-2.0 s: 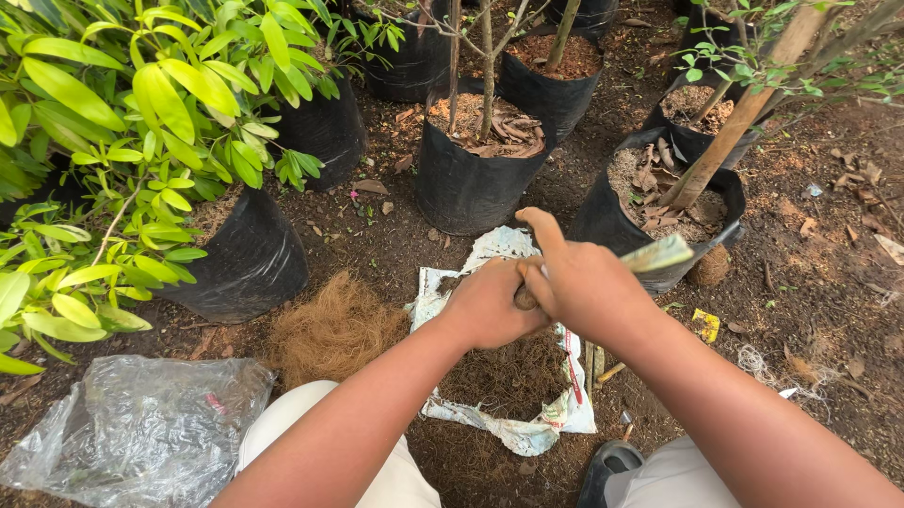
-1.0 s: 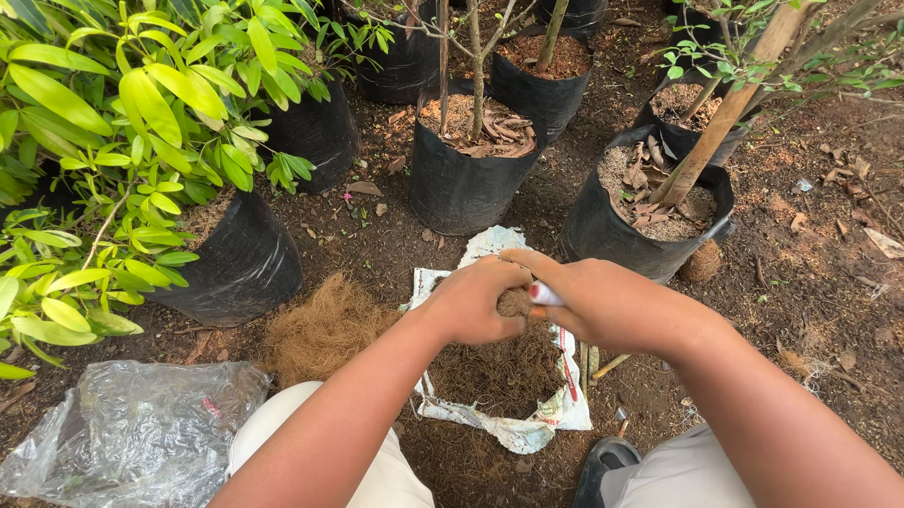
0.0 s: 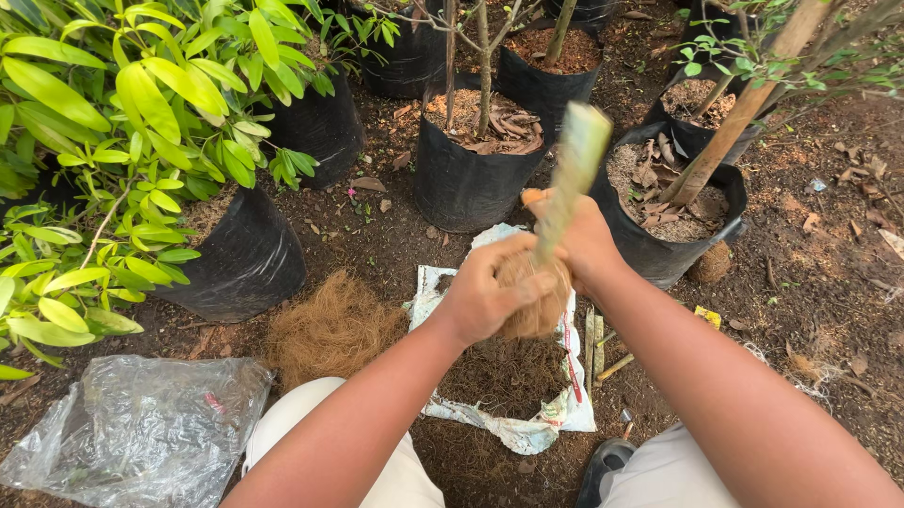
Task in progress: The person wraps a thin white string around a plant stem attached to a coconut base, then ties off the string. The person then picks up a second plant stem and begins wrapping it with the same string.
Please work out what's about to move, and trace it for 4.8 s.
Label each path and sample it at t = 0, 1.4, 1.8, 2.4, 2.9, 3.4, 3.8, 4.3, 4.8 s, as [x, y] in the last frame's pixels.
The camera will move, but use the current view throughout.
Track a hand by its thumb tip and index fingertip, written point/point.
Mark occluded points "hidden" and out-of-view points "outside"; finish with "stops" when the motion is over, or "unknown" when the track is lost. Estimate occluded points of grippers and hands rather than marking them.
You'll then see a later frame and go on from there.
plant stem with coconut fiber ball: [534, 289] [507, 247] [511, 251] [513, 234] [464, 202] [499, 229] [492, 251] [533, 291] [550, 306]
spool of white string: hidden hidden [558, 245] [561, 251] [533, 257] [491, 294] [525, 263] [593, 219] hidden
left hand: [553, 283]/[562, 255] [476, 212]/[471, 216] [474, 215]/[508, 235] [467, 202]/[497, 240] [411, 192]/[455, 209] [457, 205]/[471, 237] [496, 230]/[494, 254] [521, 251]/[526, 261] [532, 264]/[527, 288]
right hand: [530, 202]/[524, 196] [524, 245]/[508, 244] [530, 250]/[527, 235] [553, 226]/[542, 225] [506, 255]/[519, 239] [483, 302]/[472, 269] [501, 261]/[500, 226] [551, 208]/[546, 211] [541, 211]/[542, 210]

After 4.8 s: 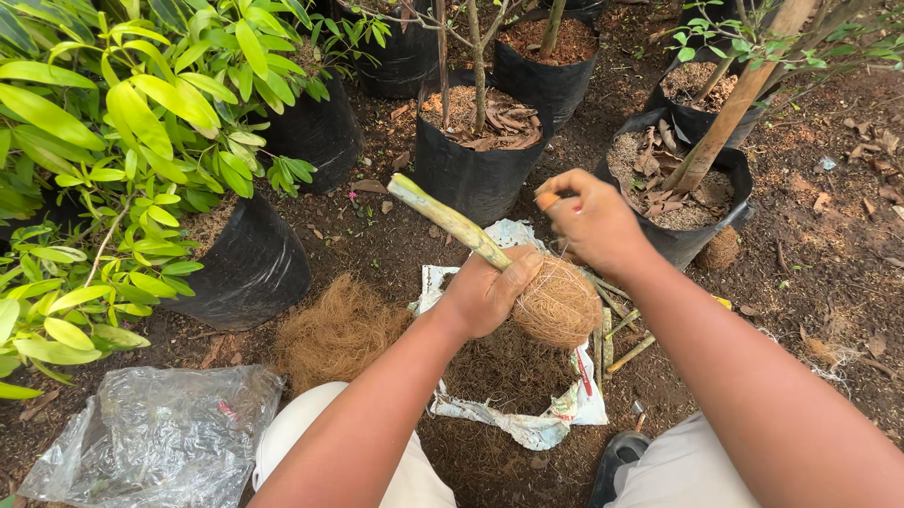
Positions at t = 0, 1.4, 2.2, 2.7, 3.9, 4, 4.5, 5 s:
plant stem with coconut fiber ball: [554, 301] [447, 191] [474, 202] [523, 256] [549, 296] [547, 294] [552, 292] [529, 247]
spool of white string: hidden [503, 267] [502, 279] [561, 224] [566, 212] [567, 201] [539, 234] [537, 239]
left hand: [533, 260]/[530, 284] [390, 202]/[436, 206] [425, 192]/[454, 204] [506, 226]/[508, 241] [524, 253]/[544, 260] [522, 249]/[530, 269] [515, 245]/[545, 237] [476, 212]/[516, 232]
right hand: [541, 205]/[543, 203] [503, 244]/[497, 225] [473, 284]/[481, 247] [530, 224]/[537, 194] [536, 217]/[529, 210] [547, 205]/[530, 201] [515, 239]/[500, 240] [509, 218]/[494, 227]

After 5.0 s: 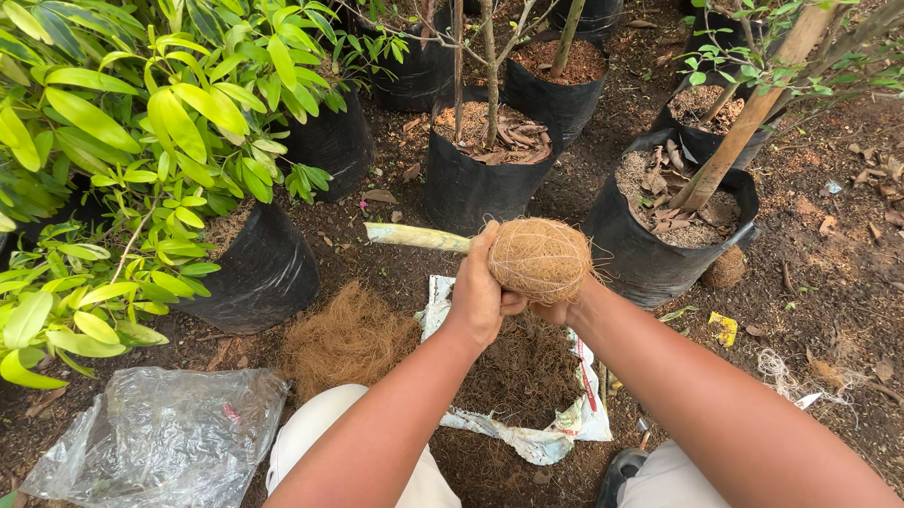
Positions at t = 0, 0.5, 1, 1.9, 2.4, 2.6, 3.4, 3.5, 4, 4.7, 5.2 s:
plant stem with coconut fiber ball: [538, 260] [528, 235] [468, 208] [481, 217] [513, 247] [521, 257] [539, 291] [542, 293] [548, 281] [471, 208] [489, 216]
spool of white string: [545, 253] [542, 258] [539, 264] [551, 259] [559, 256] [585, 241] [622, 216] [617, 210] [587, 227] [546, 251] [535, 289]
left hand: [487, 224]/[525, 245] [504, 224]/[529, 245] [427, 196]/[464, 201] [475, 205]/[477, 201] [533, 247]/[519, 222] [539, 257]/[527, 233] [547, 314]/[552, 269] [547, 321]/[556, 275] [544, 297]/[562, 242] [458, 201]/[467, 191] [504, 223]/[513, 219]
right hand: [518, 231]/[503, 240] [525, 229]/[516, 228] [532, 219]/[525, 229] [485, 321]/[473, 285] [537, 248]/[539, 219] [555, 233]/[564, 203] [579, 204]/[578, 206] [578, 202]/[581, 203] [536, 215]/[530, 217] [542, 221]/[533, 221] [504, 285]/[513, 248]

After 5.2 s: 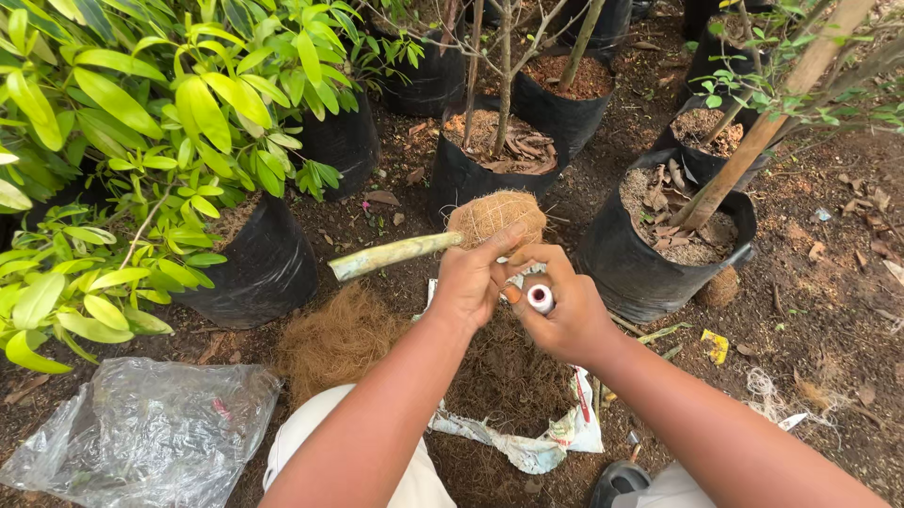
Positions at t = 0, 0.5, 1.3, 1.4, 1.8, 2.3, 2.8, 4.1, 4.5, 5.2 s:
plant stem with coconut fiber ball: [496, 223] [529, 256] [550, 305] [556, 307] [553, 281] [535, 243] [492, 217] [502, 242] [528, 274] [557, 306]
spool of white string: [540, 298] [603, 267] [619, 258] [616, 257] [593, 269] [565, 283] [539, 296] [564, 270] [601, 253] [625, 227]
left hand: [510, 231]/[519, 228] [551, 277]/[532, 235] [568, 328]/[558, 288] [572, 327]/[569, 290] [566, 287]/[562, 248] [539, 246]/[545, 229] [481, 206]/[488, 196] [513, 238]/[507, 230] [546, 283]/[525, 248] [552, 319]/[561, 266]
right hand: [509, 292]/[520, 256] [577, 261]/[574, 215] [583, 260]/[589, 256] [578, 256]/[587, 251] [571, 228]/[564, 237] [553, 243]/[538, 244] [535, 247]/[532, 253] [540, 270]/[544, 217] [567, 252]/[576, 205] [592, 219]/[602, 188]

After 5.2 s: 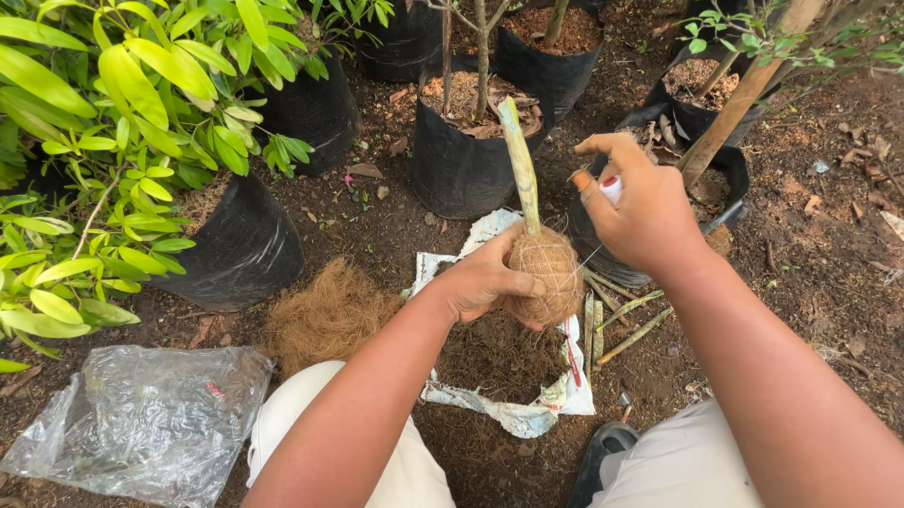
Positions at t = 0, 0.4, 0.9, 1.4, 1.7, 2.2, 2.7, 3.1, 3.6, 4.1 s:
plant stem with coconut fiber ball: [544, 274] [545, 273] [525, 263] [544, 275] [552, 275] [538, 257] [479, 197] [478, 179] [470, 196] [474, 217]
spool of white string: [610, 189] [591, 196] [589, 197] [645, 156] [614, 166] [561, 202] [540, 223] [535, 240] [528, 267] [534, 258]
left hand: [538, 288]/[548, 232] [529, 284]/[551, 227] [538, 273]/[548, 226] [552, 290]/[556, 241] [556, 294]/[568, 240] [539, 267]/[543, 206] [436, 183]/[477, 167] [436, 173]/[465, 162] [473, 185]/[447, 170] [491, 202]/[474, 187]
right hand: [576, 182]/[586, 149] [564, 185]/[572, 155] [550, 198]/[546, 177] [608, 144]/[622, 130] [587, 162]/[603, 145] [535, 197]/[531, 197] [549, 189]/[542, 186] [532, 214]/[525, 196] [494, 259]/[508, 221] [502, 255]/[511, 215]

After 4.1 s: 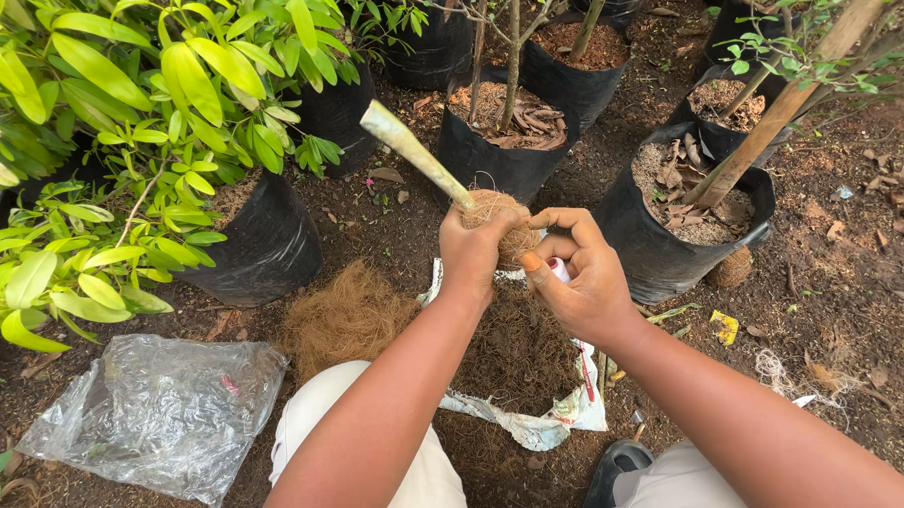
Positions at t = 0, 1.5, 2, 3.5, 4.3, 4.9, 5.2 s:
plant stem with coconut fiber ball: [497, 226] [526, 262] [537, 245] [492, 179] [504, 208] [532, 232] [538, 236]
spool of white string: [558, 270] hidden hidden [527, 259] [582, 223] [619, 180] [609, 194]
left hand: [516, 212]/[499, 197] [508, 218]/[534, 224] [510, 215]/[538, 197] [454, 167]/[488, 168] [524, 187]/[480, 181] [556, 227]/[523, 208] [553, 238]/[541, 205]
right hand: [526, 264]/[536, 226] [583, 176]/[588, 183] [554, 202]/[541, 204] [530, 241]/[531, 215] [548, 215]/[572, 174] [594, 174]/[618, 130] [570, 181]/[596, 148]

